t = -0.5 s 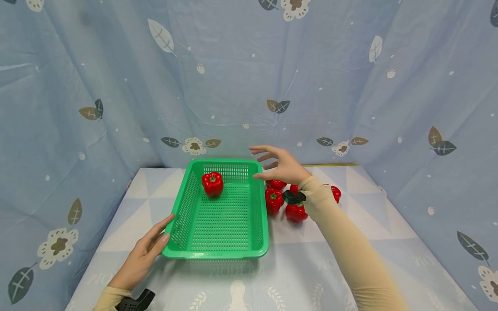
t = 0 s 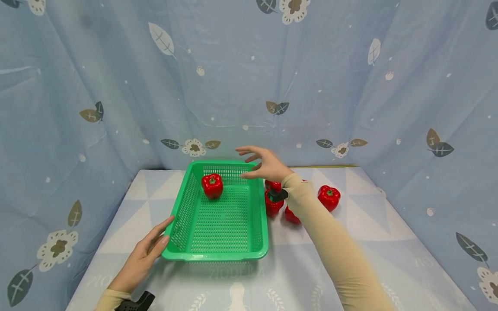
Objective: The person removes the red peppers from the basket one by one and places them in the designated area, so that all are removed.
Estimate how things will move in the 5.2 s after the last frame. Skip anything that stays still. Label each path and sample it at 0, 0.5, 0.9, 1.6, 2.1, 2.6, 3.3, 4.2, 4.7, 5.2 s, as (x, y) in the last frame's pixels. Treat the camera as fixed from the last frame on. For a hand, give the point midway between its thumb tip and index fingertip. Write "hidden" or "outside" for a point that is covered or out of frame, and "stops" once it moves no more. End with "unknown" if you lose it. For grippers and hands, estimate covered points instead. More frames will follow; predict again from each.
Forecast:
right hand: (235, 163) (225, 167) (218, 169) (209, 173) (206, 177) (203, 181) stops

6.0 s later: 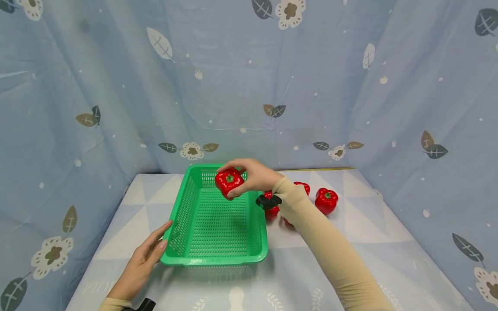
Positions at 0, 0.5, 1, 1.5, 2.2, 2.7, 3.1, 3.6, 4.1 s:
red bell pepper: (230, 182) (250, 182) (276, 183) (304, 188) (325, 205) (327, 217) (326, 221) stops
right hand: (220, 184) (241, 183) (268, 184) (297, 188) (318, 202) (320, 212) (319, 216) stops

